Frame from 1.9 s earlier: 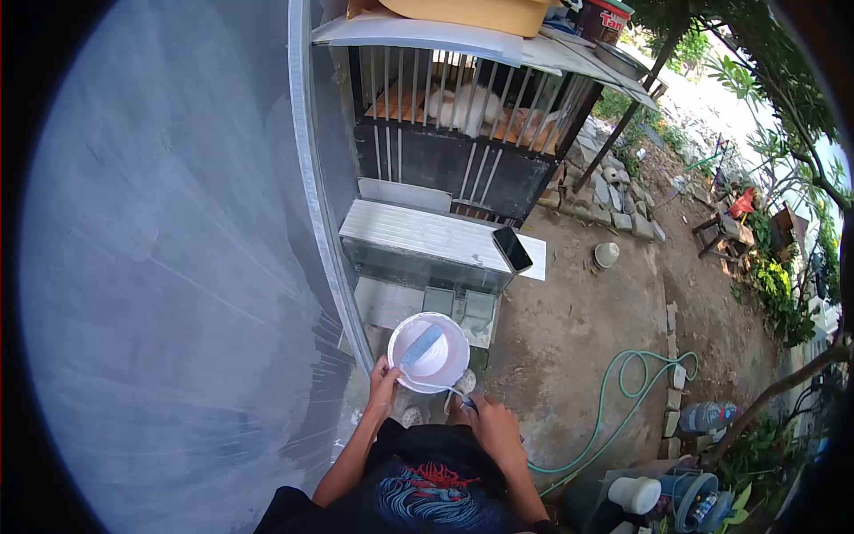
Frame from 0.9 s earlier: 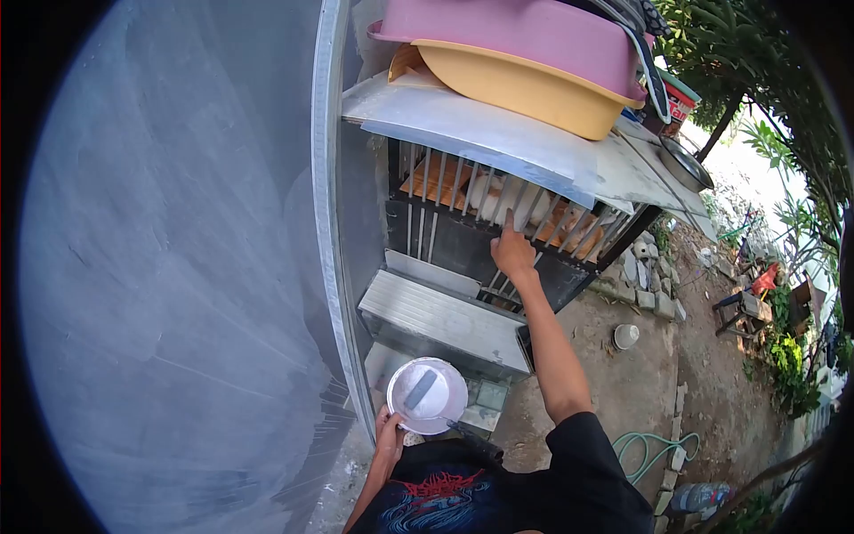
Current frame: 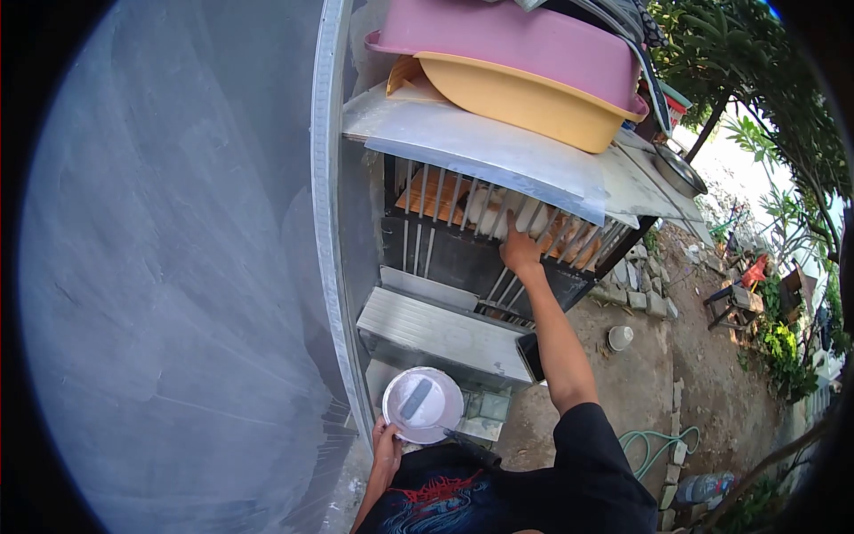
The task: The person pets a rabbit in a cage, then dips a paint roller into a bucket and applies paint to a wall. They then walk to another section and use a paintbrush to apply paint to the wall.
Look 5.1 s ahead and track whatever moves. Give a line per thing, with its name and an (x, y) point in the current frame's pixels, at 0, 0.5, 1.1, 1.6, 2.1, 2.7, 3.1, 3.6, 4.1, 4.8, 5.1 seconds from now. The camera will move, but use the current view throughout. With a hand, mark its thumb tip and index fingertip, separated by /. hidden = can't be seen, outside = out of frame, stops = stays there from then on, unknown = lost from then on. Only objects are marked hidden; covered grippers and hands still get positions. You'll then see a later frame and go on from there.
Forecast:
small pink paint bucket: (423, 406) (419, 405) (413, 405) (409, 404) (405, 407) (410, 415) (414, 422) (436, 445) (407, 496) outside outside
paint roller with black handle: (426, 426) (423, 426) (419, 425) (414, 424) (409, 429) (416, 435) (423, 442) (455, 460) (434, 505) outside outside
left hand: (398, 425)/(397, 416) (395, 425)/(393, 414) (390, 426)/(387, 416) (386, 426)/(382, 418) (382, 428)/(380, 416) (386, 440)/(385, 424) (394, 448)/(390, 437) (421, 474)/(415, 467) unknown
right hand: (505, 248)/(513, 208) (486, 242)/(496, 210) (487, 237)/(493, 204) (490, 234)/(495, 203) (487, 238)/(495, 205) (488, 241)/(496, 203) (477, 289)/(480, 268) (470, 446)/(463, 427) (444, 487)/(428, 471) outside/(382, 532) outside

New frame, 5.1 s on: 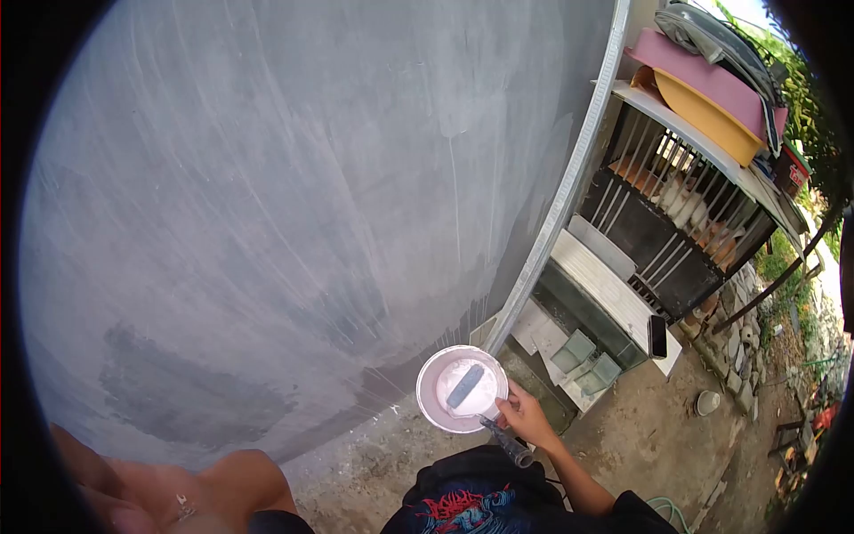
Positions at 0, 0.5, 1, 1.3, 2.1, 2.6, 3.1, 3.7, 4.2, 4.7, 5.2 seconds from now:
small pink paint bucket: (462, 388) (463, 379) (407, 388) (368, 407) (397, 415) (376, 406) (335, 400) (355, 435) (364, 434) stops
paint roller with black handle: (475, 415) (477, 407) (431, 412) (390, 431) (402, 438) (388, 423) (300, 363) (209, 94) (263, 120) (304, 195) (275, 131)
right hand: (499, 403)/(500, 375) (502, 393)/(502, 367) (455, 393)/(450, 364) (411, 413)/(406, 381) (450, 470)/(444, 450) (450, 466)/(440, 453) (371, 434)/(363, 402) (246, 186)/(272, 143) (307, 204)/(320, 168) (344, 268)/(351, 234) (317, 214)/(332, 187)

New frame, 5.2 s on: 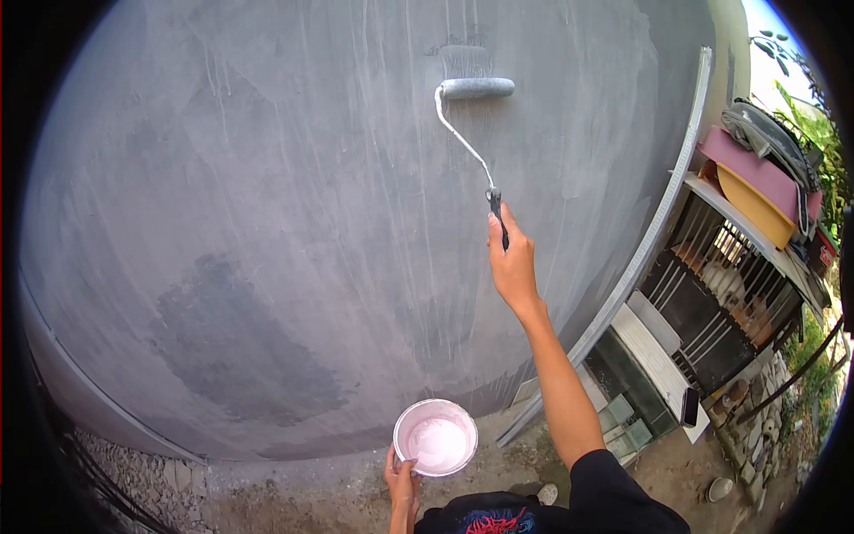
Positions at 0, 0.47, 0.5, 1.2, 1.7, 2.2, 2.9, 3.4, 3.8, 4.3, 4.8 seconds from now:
small pink paint bucket: (435, 437) (431, 435) (432, 435) (434, 437) (438, 435) (441, 433) (488, 410) (511, 409) (499, 400) (483, 399) (468, 409)
paint roller with black handle: (472, 152) (474, 276) (474, 269) (482, 286) (508, 178) (492, 302) (531, 248) (541, 230) (535, 288) (543, 205) (524, 295)
left hand: (412, 463)/(396, 442) (411, 459)/(393, 438) (411, 459)/(393, 438) (413, 461)/(397, 440) (415, 458)/(399, 437) (423, 459)/(403, 439) (478, 441)/(454, 427) (501, 432)/(479, 419) (483, 422)/(465, 404) (465, 423)/(446, 404) (456, 435)/(433, 420)
right hand: (493, 222)/(500, 207) (488, 325)/(497, 308) (488, 320)/(496, 304) (492, 333)/(500, 317) (522, 234)/(524, 222) (501, 341)/(505, 328) (551, 290)/(552, 275) (566, 277)/(565, 263) (555, 325)/(557, 313) (565, 251)/(563, 245) (535, 323)/(534, 326)

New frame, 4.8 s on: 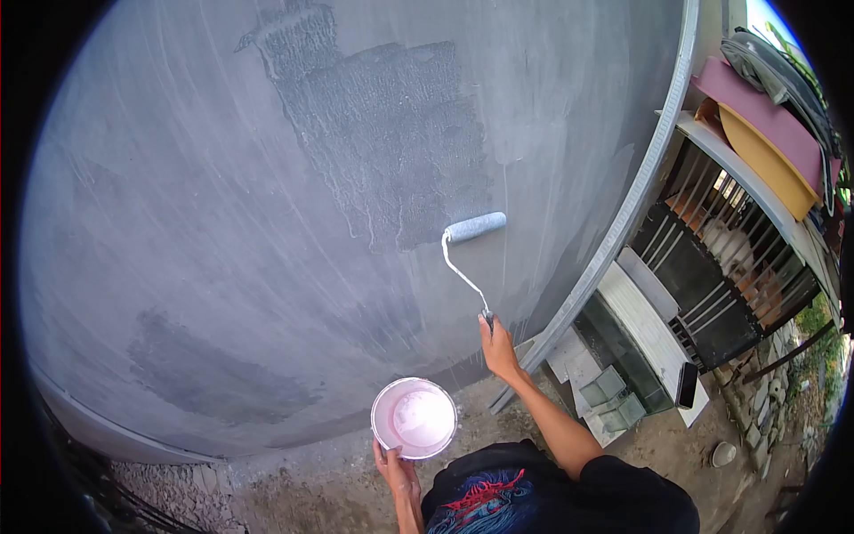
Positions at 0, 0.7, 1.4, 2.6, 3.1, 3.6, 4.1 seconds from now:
small pink paint bucket: (414, 418) (426, 408) (437, 403) (438, 401) (441, 401) (427, 395) (406, 412)
paint roller with black handle: (470, 284) (495, 284) (503, 227) (519, 205) (486, 127) (462, 71) (456, 270)
left hand: (399, 448)/(379, 430) (409, 438)/(389, 418) (420, 434)/(401, 414) (422, 431)/(400, 413) (424, 431)/(405, 412) (413, 427)/(390, 410) (394, 444)/(375, 430)
right hand: (483, 319)/(485, 319) (508, 314)/(510, 316) (521, 263)/(524, 272) (538, 242)/(539, 252) (511, 179)/(513, 199) (494, 122)/(502, 148) (468, 302)/(473, 307)

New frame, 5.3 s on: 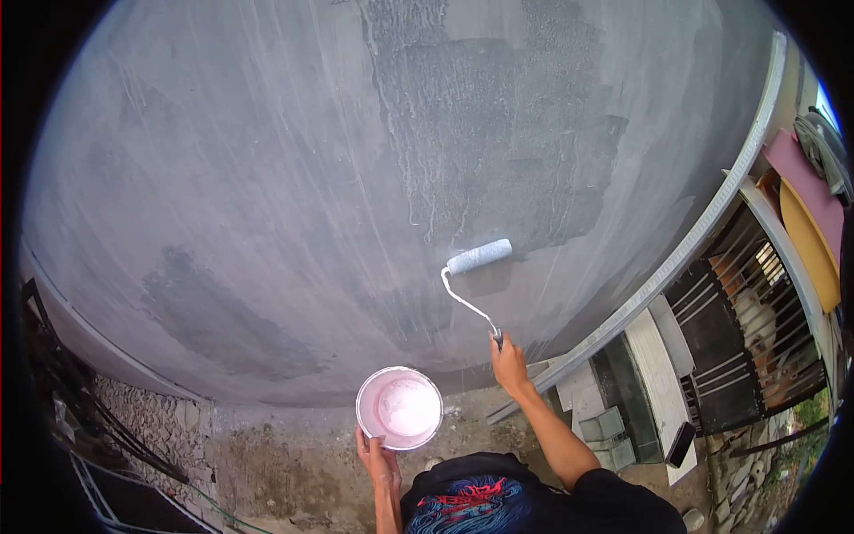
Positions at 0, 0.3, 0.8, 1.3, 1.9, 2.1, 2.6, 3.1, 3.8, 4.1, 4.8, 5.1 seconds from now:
small pink paint bucket: (399, 409) (402, 412) (382, 420) (358, 420) (332, 412) (342, 410) (348, 418) (337, 414) (329, 401) (331, 410) (325, 419) (325, 426)
paint roller with black handle: (475, 310) (436, 258) (473, 341) (375, 270) (389, 278) (347, 165) (404, 279) (258, 86) (351, 208) (281, 57) (339, 238) (250, 129)
left hand: (381, 437)/(364, 416) (385, 442)/(367, 421) (367, 448)/(350, 429) (342, 449)/(326, 430) (313, 437)/(302, 416) (322, 433)/(312, 412) (325, 440)/(316, 419) (316, 437)/(306, 417) (308, 423)/(300, 403) (310, 432)/(302, 411) (306, 443)/(296, 422) (307, 449)/(297, 429)
right hand: (491, 339)/(499, 340) (459, 298)/(469, 298) (490, 369)/(500, 366) (385, 306)/(395, 311) (395, 314)/(402, 329) (355, 226)/(366, 251) (416, 317)/(426, 328) (275, 142)/(300, 189) (362, 264)/(373, 290) (298, 109)/(326, 161) (347, 285)/(357, 305) (262, 176)/(282, 216)

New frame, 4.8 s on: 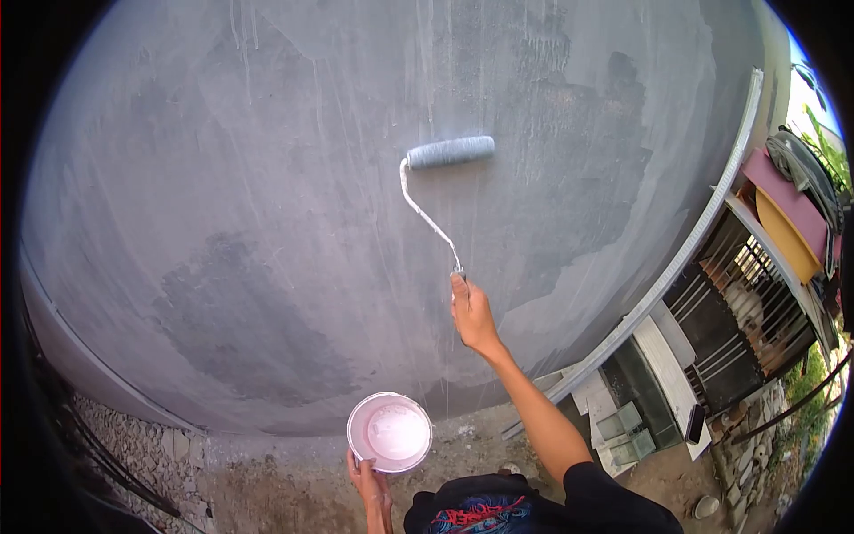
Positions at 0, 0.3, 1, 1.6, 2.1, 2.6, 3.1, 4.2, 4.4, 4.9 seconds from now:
small pink paint bucket: (390, 433) (391, 439) (385, 440) (386, 447) (382, 458) (392, 468) (403, 516) (282, 455) (291, 447) (309, 450)
paint roller with black handle: (442, 235) (421, 106) (422, 264) (436, 373) (441, 342) (475, 388) (473, 417) (360, 181) (366, 192) (392, 293)
left hand: (372, 461)/(354, 440) (375, 467)/(357, 448) (369, 468)/(352, 451) (370, 473)/(354, 455) (369, 484)/(351, 467) (377, 494)/(360, 476) outside/(365, 524) (264, 479)/(254, 458) (273, 471)/(264, 451) (287, 470)/(279, 450)
right hand: (456, 277)/(452, 301) (431, 152)/(428, 198) (436, 300)/(439, 321) (445, 395)/(448, 414) (448, 364)/(449, 385) (486, 403)/(488, 428) (490, 444)/(489, 458) (367, 225)/(382, 267) (371, 235)/(379, 271) (396, 326)/(403, 349)

